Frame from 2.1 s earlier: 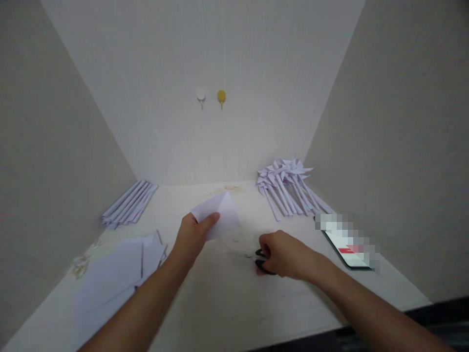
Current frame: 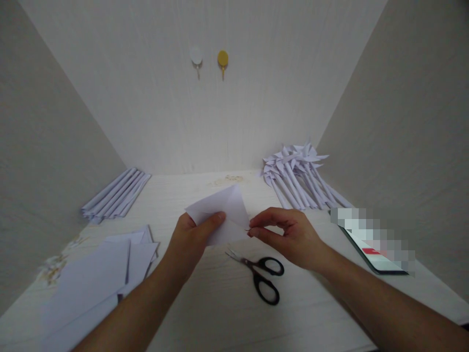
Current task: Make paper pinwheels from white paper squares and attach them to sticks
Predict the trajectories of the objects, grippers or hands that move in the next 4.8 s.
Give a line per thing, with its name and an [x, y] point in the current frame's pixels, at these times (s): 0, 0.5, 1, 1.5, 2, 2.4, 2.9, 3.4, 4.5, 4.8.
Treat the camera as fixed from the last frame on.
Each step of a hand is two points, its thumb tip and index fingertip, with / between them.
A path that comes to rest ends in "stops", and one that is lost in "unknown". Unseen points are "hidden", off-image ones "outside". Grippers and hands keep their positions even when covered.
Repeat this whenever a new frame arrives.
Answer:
white paper square with diagonal cuts: [224, 213] [226, 215] [230, 218] [236, 227] [230, 215] [224, 213] stops
left hand: [228, 212]/[225, 211] [230, 214]/[226, 212] [233, 215]/[230, 213] [237, 223]/[230, 215] [235, 216]/[233, 212] [234, 214]/[232, 212] [230, 212]/[228, 210] [230, 212]/[229, 212] stops
right hand: [250, 231]/[249, 229] [253, 233]/[254, 231] [254, 226]/[261, 222] [258, 221]/[264, 218] [251, 221]/[254, 217] [251, 230]/[248, 220] [248, 234]/[245, 230] [248, 231]/[247, 229] [248, 231]/[254, 227] [249, 230]/[254, 227]

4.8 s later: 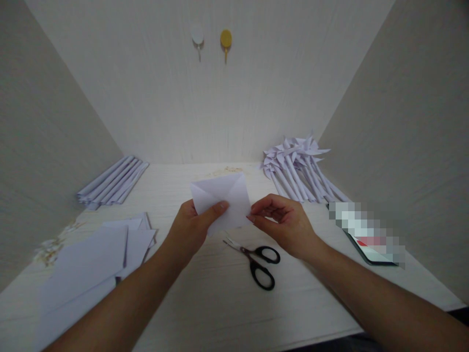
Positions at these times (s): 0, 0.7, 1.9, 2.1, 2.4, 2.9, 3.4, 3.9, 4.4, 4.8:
white paper square with diagonal cuts: [224, 200] [232, 213] [227, 206] [223, 202] stops
left hand: [232, 201]/[228, 201] [238, 216]/[237, 218] [237, 205]/[235, 203] [230, 200]/[229, 197] stops
right hand: [248, 218]/[252, 215] [254, 213]/[259, 195] [251, 213]/[251, 207] [253, 217]/[246, 212] [249, 219]/[246, 216] [248, 216]/[249, 214] [247, 218]/[252, 215] stops

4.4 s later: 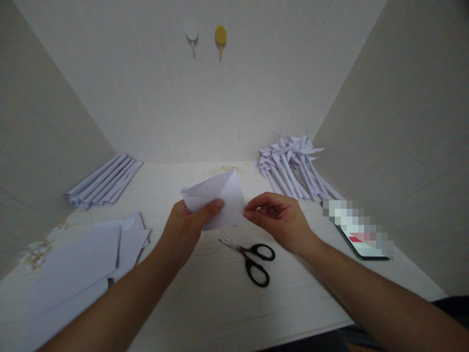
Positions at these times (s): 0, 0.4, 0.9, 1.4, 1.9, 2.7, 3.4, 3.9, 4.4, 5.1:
white paper square with diagonal cuts: [218, 199] [218, 200] [221, 203] [235, 228] [229, 204] [221, 203] [218, 201] [218, 200] [221, 202] [221, 206]
left hand: [225, 199]/[223, 195] [226, 199]/[224, 196] [225, 200]/[219, 199] [239, 226]/[233, 211] [238, 212]/[234, 209] [233, 205]/[229, 201] [229, 203]/[227, 198] [230, 203]/[227, 197] [231, 206]/[228, 203] [231, 205]/[226, 204]
right hand: [242, 215]/[246, 212] [241, 217]/[248, 213] [237, 237]/[250, 219] [245, 216]/[254, 199] [247, 206]/[259, 202] [242, 223]/[244, 217] [239, 224]/[238, 222] [241, 223]/[242, 222] [242, 226]/[245, 223] [243, 221]/[250, 214]

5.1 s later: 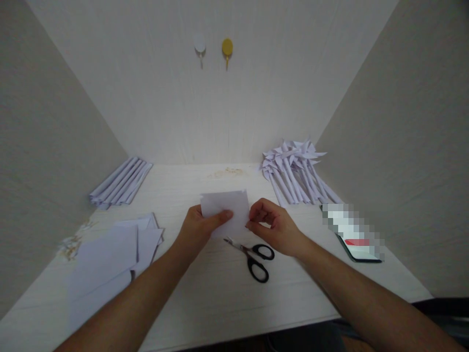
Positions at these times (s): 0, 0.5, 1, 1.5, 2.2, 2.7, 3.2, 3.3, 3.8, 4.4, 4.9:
white paper square with diagonal cuts: [226, 212] [226, 222] [219, 272] [205, 262] [157, 252] hidden hidden hidden hidden hidden hidden
black-handled scissors: [250, 254] [250, 254] [250, 254] [250, 254] [259, 264] [299, 311] [304, 345] [303, 347] [306, 351] [348, 314] outside
left hand: [236, 212]/[231, 209] [233, 220]/[229, 221] [228, 282]/[218, 260] [217, 269]/[212, 257] [167, 264]/[171, 234] unknown
right hand: [247, 226]/[253, 220] [246, 238]/[256, 232] [257, 314]/[274, 292] [254, 279]/[264, 271] [258, 282]/[275, 294] unknown

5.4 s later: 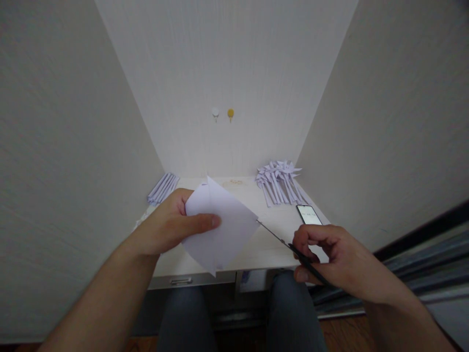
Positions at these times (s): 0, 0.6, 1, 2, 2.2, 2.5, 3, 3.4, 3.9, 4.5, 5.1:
white paper square with diagonal cuts: [218, 224] [217, 227] [217, 227] [216, 229] [215, 231] [215, 231] [214, 230] [221, 236] [248, 265] [247, 205] [234, 211]
black-handled scissors: [292, 247] [293, 252] [293, 252] [292, 253] [291, 252] [292, 253] [294, 254] [299, 236] [271, 205] [292, 202] [277, 214]
left hand: [223, 221]/[220, 220] [221, 224]/[222, 222] [223, 223]/[225, 223] [223, 227]/[226, 226] [223, 229]/[229, 226] [222, 229]/[228, 226] [224, 231]/[229, 230] [231, 235]/[234, 237] [249, 262]/[245, 264] [253, 230]/[249, 217] [241, 210]/[239, 209]
right hand: [289, 270]/[308, 264] [291, 278]/[309, 269] [293, 280]/[309, 269] [293, 279]/[311, 270] [293, 276]/[310, 270] [295, 276]/[312, 271] [292, 274]/[314, 269] [287, 252]/[300, 245] [251, 235]/[270, 219] [272, 201]/[281, 208] [256, 219]/[270, 223]

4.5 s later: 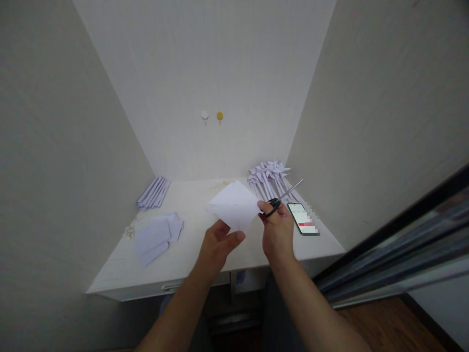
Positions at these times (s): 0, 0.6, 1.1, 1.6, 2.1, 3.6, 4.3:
white paper square with diagonal cuts: [236, 205] [224, 212] [203, 201] [204, 203] [205, 203] [207, 228] [208, 229]
black-handled scissors: [278, 200] [265, 213] [260, 254] [258, 251] [258, 254] [279, 249] [277, 245]
left hand: [242, 229]/[239, 217] [230, 211]/[229, 210] [210, 200]/[204, 189] [211, 200]/[205, 191] [211, 201]/[205, 191] [206, 226]/[211, 219] [208, 226]/[208, 226]
right hand: [260, 201]/[269, 207] [244, 219]/[259, 222] [253, 278]/[265, 268] [250, 271]/[264, 264] [251, 274]/[265, 266] [273, 273]/[289, 265] [269, 264]/[283, 254]

